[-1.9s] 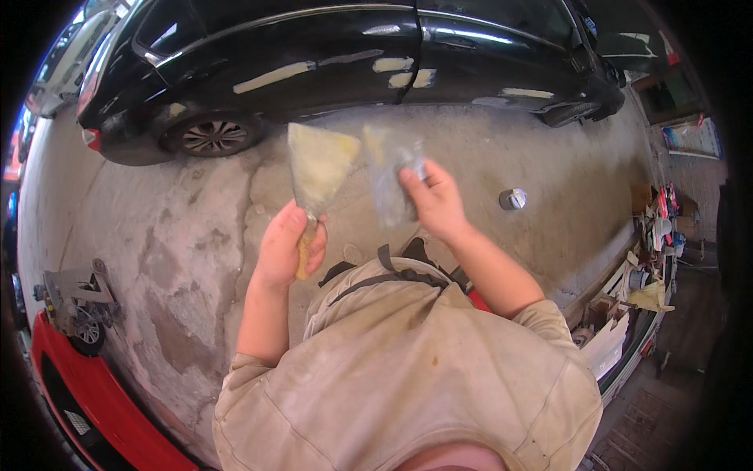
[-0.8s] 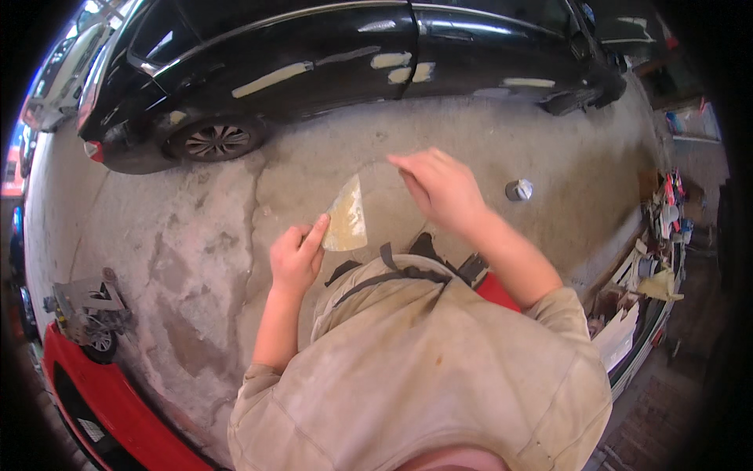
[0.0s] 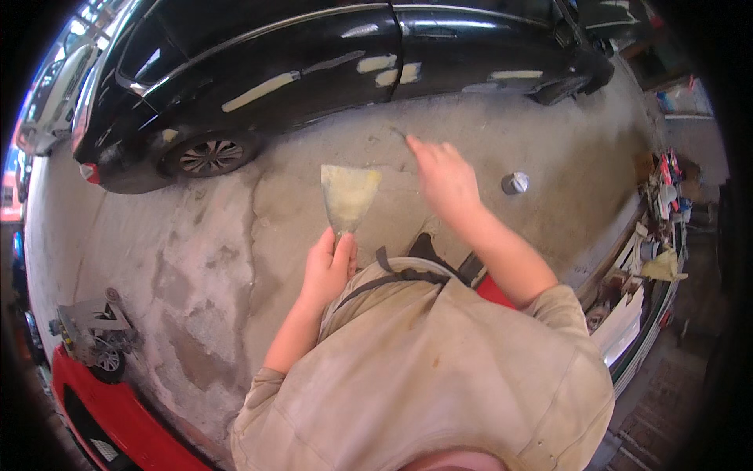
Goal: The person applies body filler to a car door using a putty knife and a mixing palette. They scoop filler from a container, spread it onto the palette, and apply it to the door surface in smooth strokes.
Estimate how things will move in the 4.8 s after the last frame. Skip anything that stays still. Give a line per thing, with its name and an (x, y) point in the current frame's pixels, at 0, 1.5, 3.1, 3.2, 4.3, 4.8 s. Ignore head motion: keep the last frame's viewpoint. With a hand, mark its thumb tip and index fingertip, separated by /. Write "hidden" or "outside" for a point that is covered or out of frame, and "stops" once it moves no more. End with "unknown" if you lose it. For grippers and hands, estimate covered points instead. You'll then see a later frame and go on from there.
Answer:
putty knife with yellow handle: (347, 206) (335, 198) (559, 143) (568, 153) (574, 130) (561, 118)
flat rectangular metal spreader: (402, 137) (355, 217) (579, 181) (585, 186) (579, 153) (570, 143)
left hand: (349, 236)/(351, 242) (337, 233)/(341, 242) (555, 172)/(550, 163) (564, 183)/(561, 171) (576, 152)/(569, 148) (567, 143)/(560, 138)
right hand: (416, 177)/(400, 147) (396, 218)/(379, 200) (582, 194)/(578, 193) (588, 196)/(582, 196) unknown

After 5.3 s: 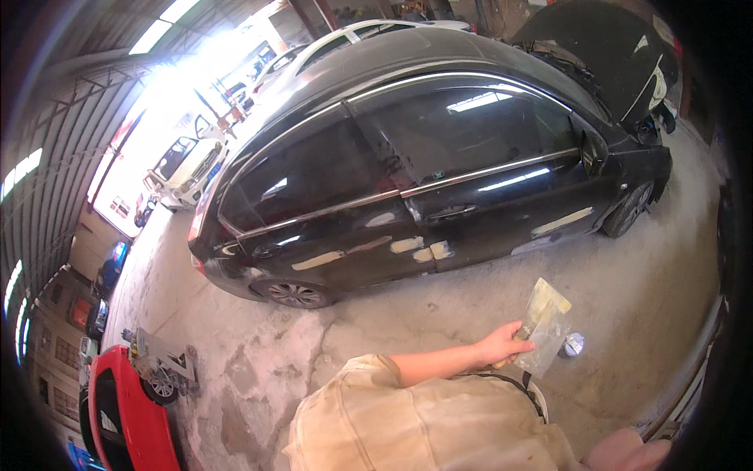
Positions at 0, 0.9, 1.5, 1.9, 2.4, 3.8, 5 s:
putty knife with yellow handle: (538, 311) (534, 309) (530, 305) (534, 303) (535, 305) (522, 294) (542, 303)
flat rectangular metal spreader: (544, 341) (540, 340) (539, 332) (543, 333) (542, 333) (528, 323) (544, 331)
left hand: (536, 345)/(535, 337) (531, 341)/(531, 333) (529, 337)/(527, 330) (535, 335)/(532, 328) (533, 336)/(530, 329) (519, 327)/(517, 320) (535, 334)/(535, 326)

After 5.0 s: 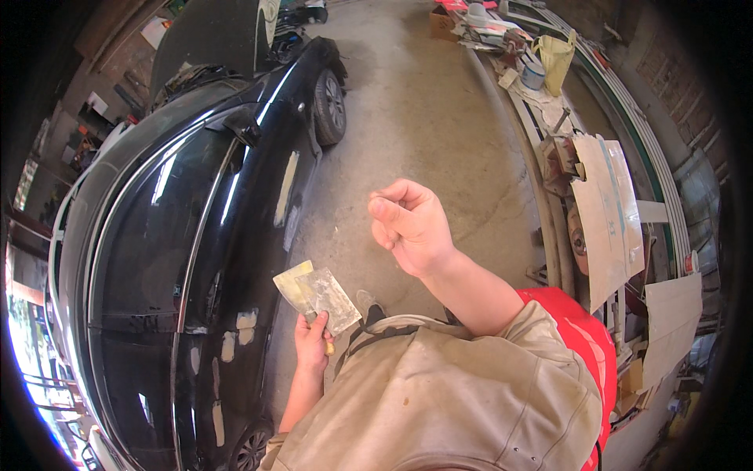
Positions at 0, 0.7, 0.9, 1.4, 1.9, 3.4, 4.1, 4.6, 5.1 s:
putty knife with yellow handle: (299, 292) (292, 298) (290, 302) (284, 304) (279, 308) (291, 299) (299, 294) (302, 306) (303, 303)
flat rectangular metal spreader: (328, 300) (323, 305) (321, 308) (316, 311) (308, 312) (320, 298) (330, 296) (334, 307) (337, 306)
left hand: (324, 312)/(319, 307) (318, 317)/(314, 313) (315, 319)/(312, 315) (310, 322)/(306, 317) (304, 325)/(299, 319) (317, 310)/(316, 309) (323, 309)/(317, 303) (329, 321)/(325, 318) (330, 318)/(327, 316)
right hand: (376, 200)/(376, 202) (364, 203)/(368, 206) (358, 204)/(349, 201) (353, 197)/(365, 207) (343, 197)/(334, 202) (380, 196)/(388, 195) (463, 276)/(426, 186) unknown

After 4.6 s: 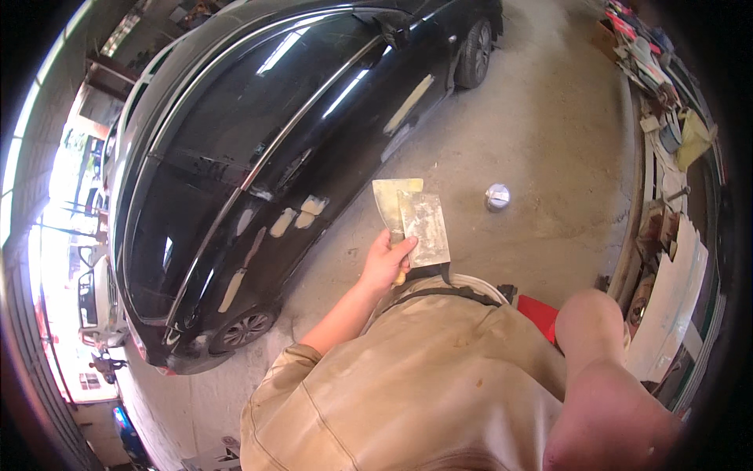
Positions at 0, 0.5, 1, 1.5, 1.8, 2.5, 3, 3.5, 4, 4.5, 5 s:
putty knife with yellow handle: (394, 212) (396, 210) (396, 186) (392, 159) (413, 167) (454, 105) (456, 152) (455, 199) (439, 188) (432, 173) (436, 172)
flat rectangular metal spreader: (425, 228) (429, 229) (433, 217) (468, 170) (441, 159) (480, 151) (468, 168) (461, 209) (443, 200) (440, 189) (444, 189)
white hardener tube: (498, 195) (498, 195) (498, 195) (498, 195) (498, 195) (498, 195) (498, 195) (498, 195) (498, 195) (494, 202) (525, 196)
left hand: (413, 240)/(409, 235) (416, 237)/(412, 234) (420, 218)/(411, 207) (394, 175)/(402, 177) (401, 177)/(410, 187) (441, 112)/(457, 125) (466, 173)/(461, 170) (461, 211)/(458, 210) (443, 200)/(440, 198) (440, 188)/(433, 185) (442, 188)/(437, 185)

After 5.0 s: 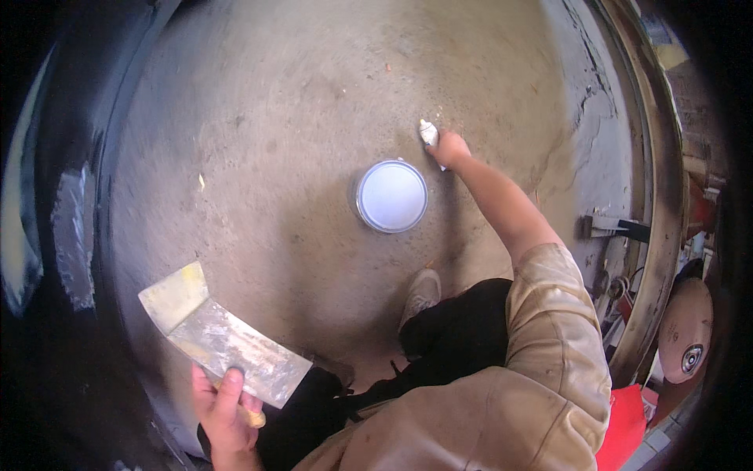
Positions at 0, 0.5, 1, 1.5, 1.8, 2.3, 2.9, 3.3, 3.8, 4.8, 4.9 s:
putty knife with yellow handle: (179, 304) (197, 325) (207, 321) (206, 324) (203, 326) (198, 325) (152, 362) (169, 356) (187, 349) (198, 337) (201, 335)
flat rectangular metal spreader: (240, 352) (257, 378) (261, 378) (261, 380) (261, 383) (257, 372) (324, 360) (398, 183) (386, 196) hidden hidden
round metal can lid: (392, 195) (390, 198) (388, 200) (388, 200) (351, 271) (290, 269) stops
left hand: (232, 371)/(214, 340) (250, 399)/(230, 357) (252, 397)/(238, 359) (254, 403)/(242, 365) (252, 404)/(237, 360) (251, 392)/(235, 358) (212, 389)/(190, 369) (219, 401)/(202, 369) (234, 396)/(220, 367) (242, 388)/(229, 357) (244, 386)/(230, 355)
right hand: (429, 149)/(441, 138) (391, 234)/(367, 174) (397, 233)/(365, 179) (397, 233)/(366, 189) (368, 294)/(319, 247) (312, 270)/(315, 281) (371, 343)/(366, 332) (430, 181)/(420, 171) (397, 200)/(397, 197) (407, 200)/(406, 200) (409, 201)/(408, 200)

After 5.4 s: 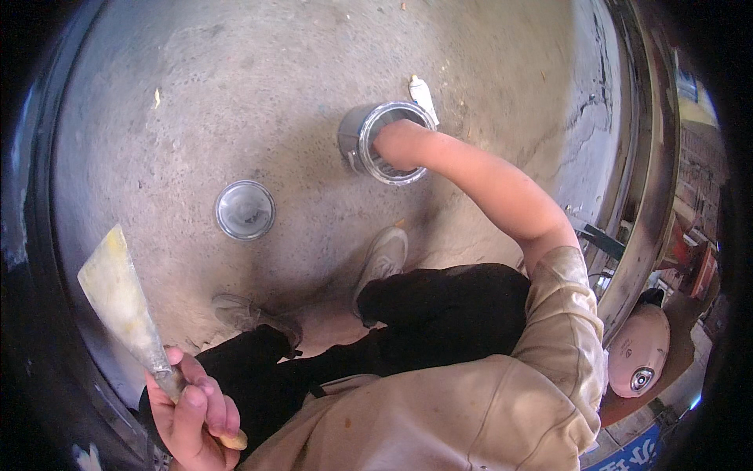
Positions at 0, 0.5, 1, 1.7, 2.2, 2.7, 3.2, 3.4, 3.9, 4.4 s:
putty knife with yellow handle: (126, 309) (124, 313) (127, 310) (165, 231) (280, 137) (140, 206) (131, 231) (136, 230) (161, 270) (172, 291)
flat rectangular metal spreader: hidden hidden hidden (439, 154) (581, 237) (410, 21) (448, 30) (449, 43) (308, 185) (281, 177)
left hand: (184, 383)/(166, 336) (182, 385)/(164, 340) (186, 387)/(168, 339) (161, 293)/(201, 270) (264, 220)/(278, 226) (161, 325)/(199, 315) (155, 357)/(188, 333) (159, 359)/(194, 342) (172, 377)/(207, 348) (185, 384)/(211, 377)
right hand: (398, 153)/(394, 153) (395, 157)/(392, 155) (403, 160)/(391, 155) (476, 170)/(461, 157) (593, 282)/(612, 272) unknown

